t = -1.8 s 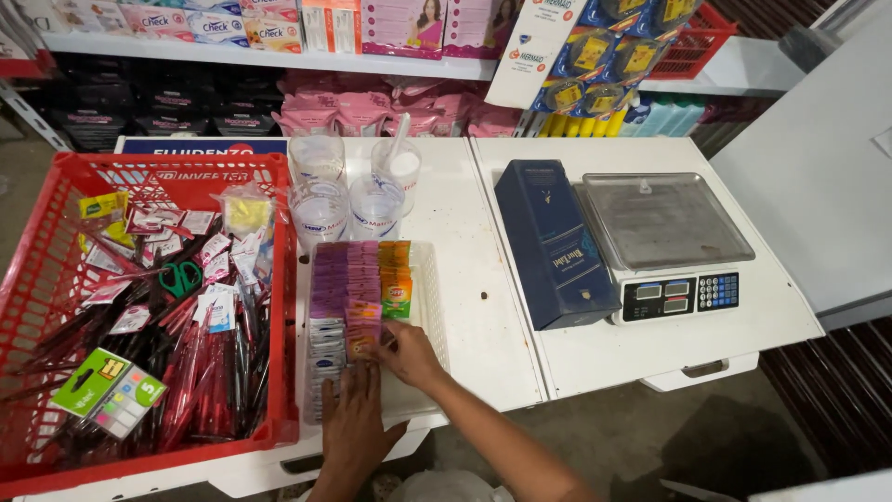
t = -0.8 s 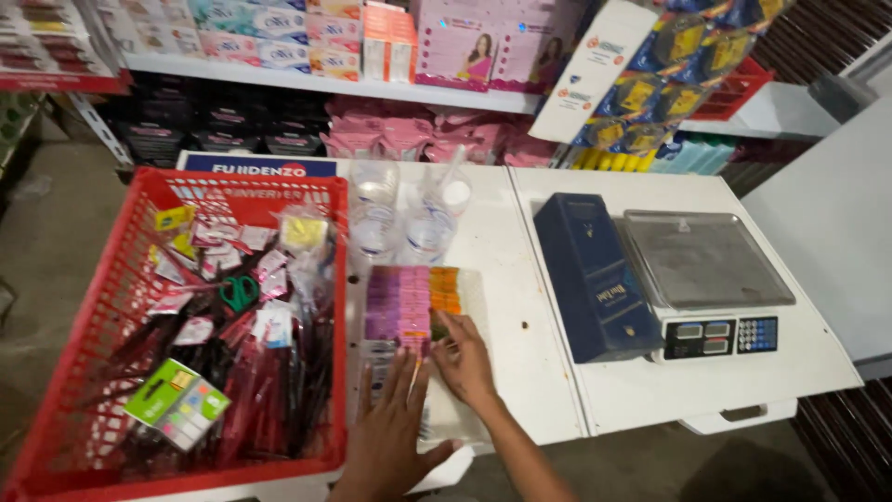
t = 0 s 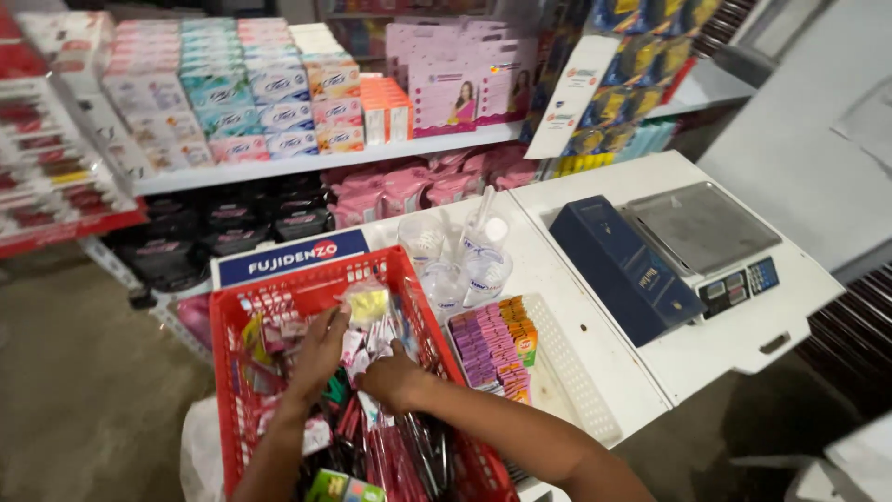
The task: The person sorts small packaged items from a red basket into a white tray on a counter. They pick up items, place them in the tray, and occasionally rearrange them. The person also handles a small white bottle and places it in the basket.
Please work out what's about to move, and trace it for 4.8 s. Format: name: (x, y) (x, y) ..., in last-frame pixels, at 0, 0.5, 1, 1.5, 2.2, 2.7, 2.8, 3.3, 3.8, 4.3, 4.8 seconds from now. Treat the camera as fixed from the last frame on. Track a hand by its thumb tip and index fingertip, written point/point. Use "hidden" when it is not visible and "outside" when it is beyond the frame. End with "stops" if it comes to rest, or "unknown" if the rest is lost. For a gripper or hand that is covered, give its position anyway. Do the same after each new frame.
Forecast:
stack of white, blue and pink sachets: (354, 352) (333, 318) (314, 332) (327, 341) (294, 340) (331, 341) (321, 340) (308, 338) (304, 341) (315, 338) (286, 328)
left hand: (345, 314)/(347, 310) (314, 323)/(333, 324) (287, 318)/(310, 317) (310, 318)/(331, 318) (272, 321)/(299, 316) (321, 319)/(345, 328) (305, 317)/(333, 320) (284, 317)/(309, 319) (285, 326)/(298, 316) (315, 317)/(322, 308) (309, 320)/(296, 310)
right hand: (394, 408)/(370, 384) (333, 312)/(336, 295) (329, 309)/(329, 294) (323, 339)/(319, 304) (348, 332)/(348, 328) (346, 323)/(343, 312) (361, 329)/(362, 314) (378, 322)/(376, 321) (362, 317)/(356, 312) (357, 309)/(348, 298) (358, 310)/(356, 303)

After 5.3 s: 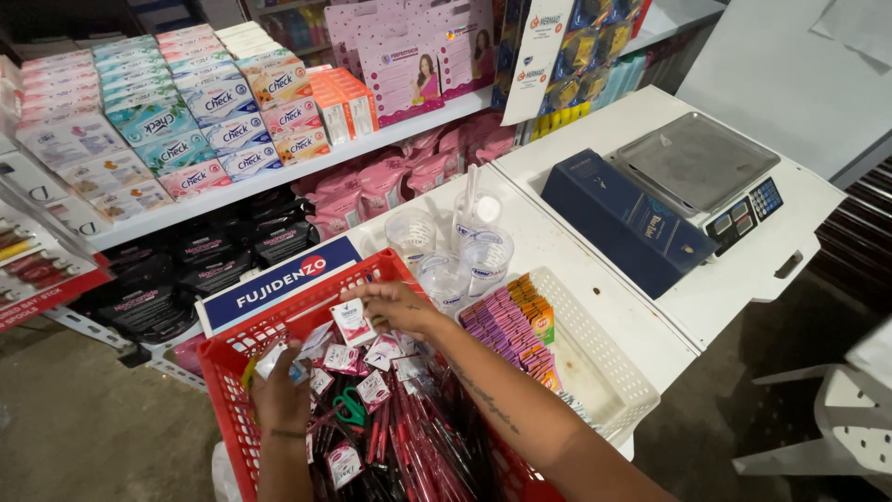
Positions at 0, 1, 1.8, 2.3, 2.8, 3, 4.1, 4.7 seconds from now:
stack of white, blue and pink sachets: (277, 364) (298, 355) (329, 353) (337, 364) (345, 363) (328, 367) stops
left hand: (292, 349)/(280, 341) (312, 336)/(303, 331) (295, 340)/(327, 323) (304, 338)/(340, 334) (319, 334)/(349, 338) (314, 335)/(332, 338) (322, 340)/(339, 335) (320, 341)/(319, 336)
right hand: (363, 308)/(343, 299) (339, 319)/(356, 332) (330, 338)/(327, 323) (347, 397)/(315, 333) (355, 390)/(328, 342) (358, 362)/(357, 341) (362, 313)/(360, 307) (377, 350)/(375, 335)

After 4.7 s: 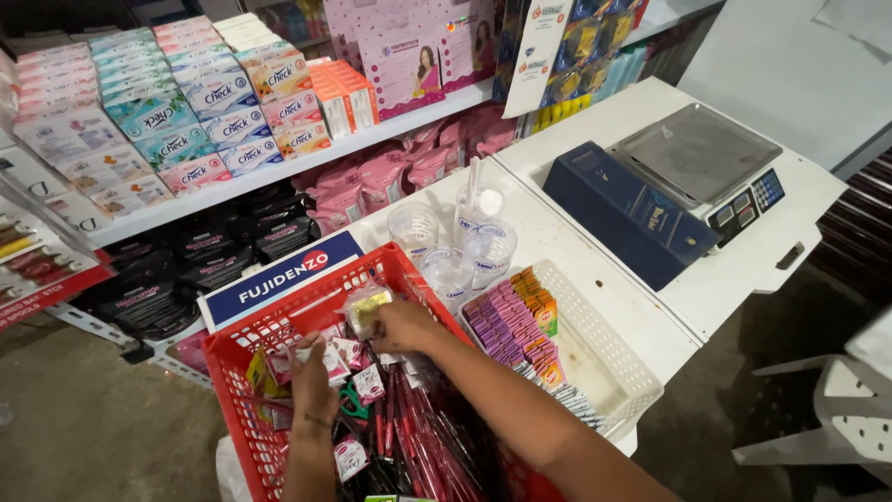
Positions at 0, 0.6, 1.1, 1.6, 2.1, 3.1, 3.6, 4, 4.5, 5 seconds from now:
left hand: (319, 339)/(318, 334) (290, 333)/(314, 328) (286, 339)/(314, 333) (329, 338)/(341, 335) (307, 334)/(316, 330) (299, 326)/(314, 326) (313, 336)/(318, 326) (341, 334)/(340, 327) (323, 326)/(324, 334) (291, 329)/(327, 331)
right hand: (377, 349)/(375, 333) (385, 345)/(369, 334) (361, 314)/(364, 311) (360, 324)/(359, 322) (406, 365)/(386, 340) (354, 320)/(367, 321) (361, 326)/(345, 319) (363, 356)/(342, 330) (344, 359)/(340, 336) (415, 395)/(382, 350)

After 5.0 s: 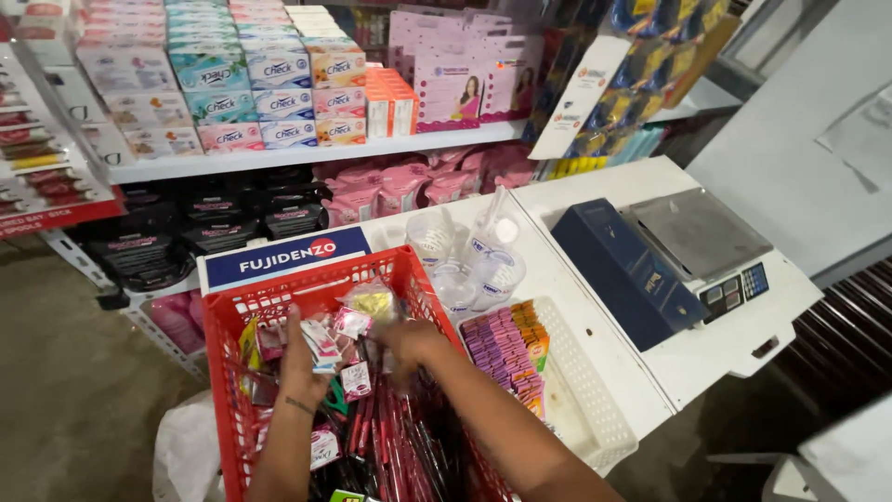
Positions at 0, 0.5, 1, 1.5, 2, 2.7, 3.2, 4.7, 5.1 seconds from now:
stack of white, blue and pink sachets: (321, 344) (313, 342) (323, 335) (348, 357) (312, 342) (319, 346) (316, 341) (394, 387) (387, 394)
white sachet with dark blue logo: hidden hidden hidden hidden hidden hidden (380, 336) (535, 396) (521, 401)
left hand: (295, 307)/(328, 316) (282, 307)/(317, 311) (289, 302)/(326, 307) (349, 337)/(357, 334) (314, 333)/(315, 321) (326, 323)/(325, 323) (306, 304)/(313, 310) (400, 356)/(405, 348) (393, 358)/(397, 348)
right hand: (405, 394)/(378, 344) (386, 339)/(377, 320) (375, 298)/(373, 297) (367, 331)/(364, 322) (388, 354)/(384, 339) (391, 349)/(385, 334) (367, 325)/(366, 324) (545, 398)/(539, 387) (539, 397)/(527, 380)

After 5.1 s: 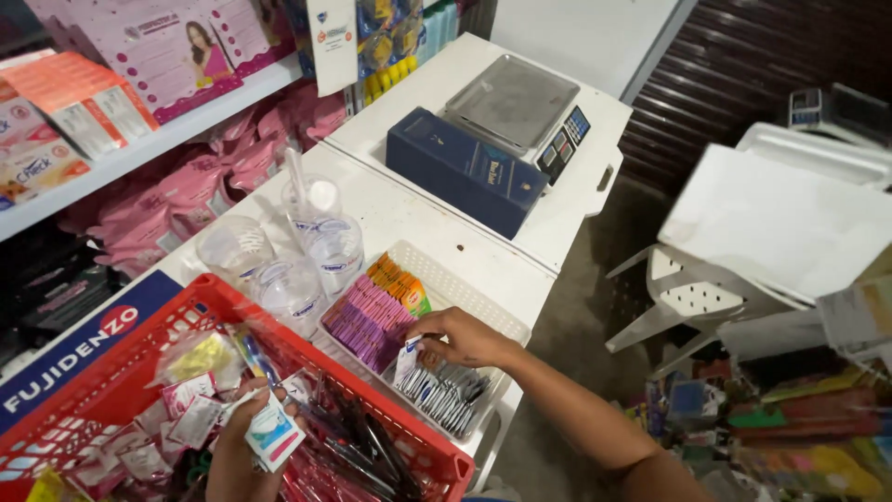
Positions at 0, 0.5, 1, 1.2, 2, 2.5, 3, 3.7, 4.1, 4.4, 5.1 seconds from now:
stack of white, blue and pink sachets: (273, 434) (267, 434) (253, 435) (247, 436) (239, 434) (249, 419) (252, 426) (230, 398) (229, 402) (259, 408) (469, 324)
left hand: (257, 397)/(262, 381) (251, 398)/(257, 382) (232, 403)/(236, 390) (226, 401)/(232, 389) (216, 400)/(222, 389) (180, 407)/(232, 388) (204, 393)/(267, 369) (172, 396)/(225, 369) (191, 400)/(230, 382) (240, 387)/(270, 374) (415, 349)/(413, 331)
right hand: (421, 347)/(404, 338) (418, 364)/(408, 356) (416, 361)/(403, 358) (418, 371)/(401, 365) (426, 372)/(408, 369) (307, 437)/(270, 364) (266, 465)/(188, 396) (236, 441)/(183, 375) (227, 448)/(169, 383) (262, 464)/(184, 384) (495, 329)/(456, 310)

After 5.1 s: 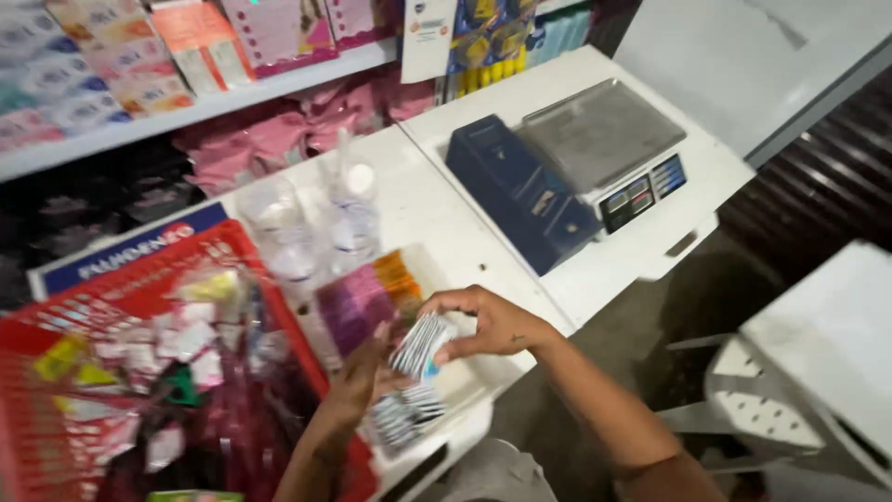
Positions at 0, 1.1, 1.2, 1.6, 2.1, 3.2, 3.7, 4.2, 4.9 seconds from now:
stack of white, blue and pink sachets: (422, 346) (460, 353) (455, 357) (444, 360) (450, 369) (449, 363) hidden hidden hidden
left hand: (379, 340)/(398, 326) (483, 408)/(464, 384) (487, 408)/(465, 384) (488, 406)/(465, 377) (493, 411)/(464, 381) (501, 398)/(455, 365) (514, 392)/(452, 341) (514, 398)/(448, 344) (505, 395)/(453, 338)
right hand: (440, 364)/(421, 327) (467, 362)/(454, 343) (458, 366)/(447, 342) (451, 370)/(431, 344) (454, 372)/(433, 356) (457, 349)/(449, 339) (462, 327)/(449, 291) (448, 336)/(436, 327) (454, 321)/(432, 307)

